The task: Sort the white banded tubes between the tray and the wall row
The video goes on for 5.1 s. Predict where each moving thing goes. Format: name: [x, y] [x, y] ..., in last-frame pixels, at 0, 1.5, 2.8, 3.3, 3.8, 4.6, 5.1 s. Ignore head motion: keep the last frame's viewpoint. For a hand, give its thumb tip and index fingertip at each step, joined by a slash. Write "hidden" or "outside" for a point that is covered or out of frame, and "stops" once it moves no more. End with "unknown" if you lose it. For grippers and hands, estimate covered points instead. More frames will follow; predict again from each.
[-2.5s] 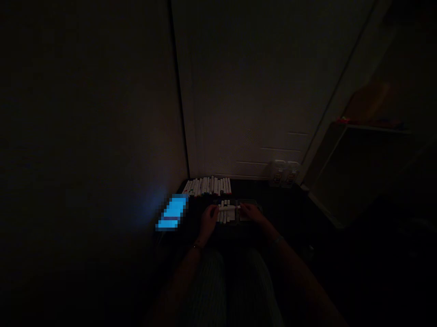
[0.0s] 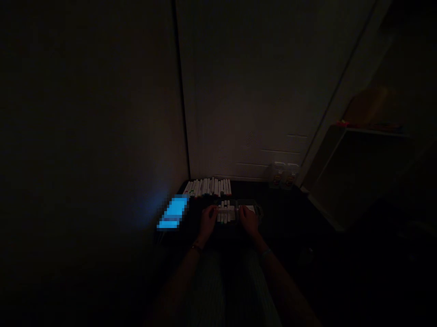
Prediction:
white banded tube: [228, 208] [229, 209] [233, 212] [241, 204] [240, 206] [235, 211] [235, 212]
left hand: [217, 210]/[218, 208] [217, 210]/[218, 208] [227, 217]/[227, 212] [232, 221]/[229, 206] [230, 219]/[232, 211] [235, 225]/[232, 212] [237, 227]/[236, 210]
right hand: [242, 208]/[240, 211] [241, 212]/[241, 215] [248, 209]/[244, 210] [258, 206]/[256, 203] [250, 194]/[246, 193] [235, 197]/[233, 195] [237, 201]/[232, 196]

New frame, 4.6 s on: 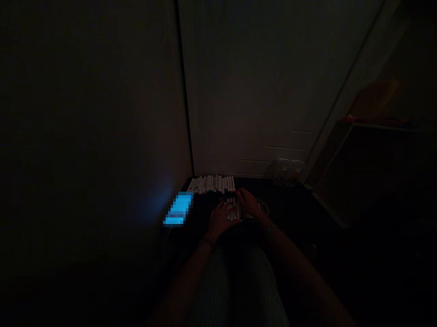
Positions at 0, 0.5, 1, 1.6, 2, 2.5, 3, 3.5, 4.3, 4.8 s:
left hand: [239, 221]/[236, 209] [241, 223]/[240, 206] [241, 223]/[242, 217] [241, 224]/[242, 216] [241, 224]/[242, 216] [241, 224]/[243, 218] [241, 224]/[242, 220] [241, 224]/[242, 220] [241, 224]/[239, 223] [240, 224]/[238, 225]

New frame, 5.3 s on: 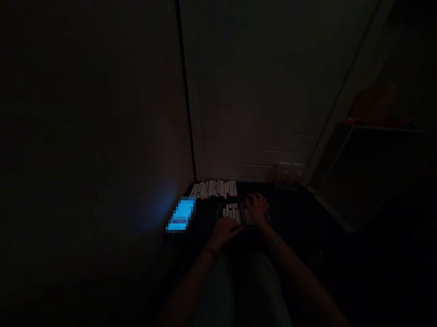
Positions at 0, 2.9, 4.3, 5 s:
right hand: [249, 201]/[250, 197] [261, 216]/[257, 210] [250, 213]/[247, 212] [250, 214]/[248, 216]

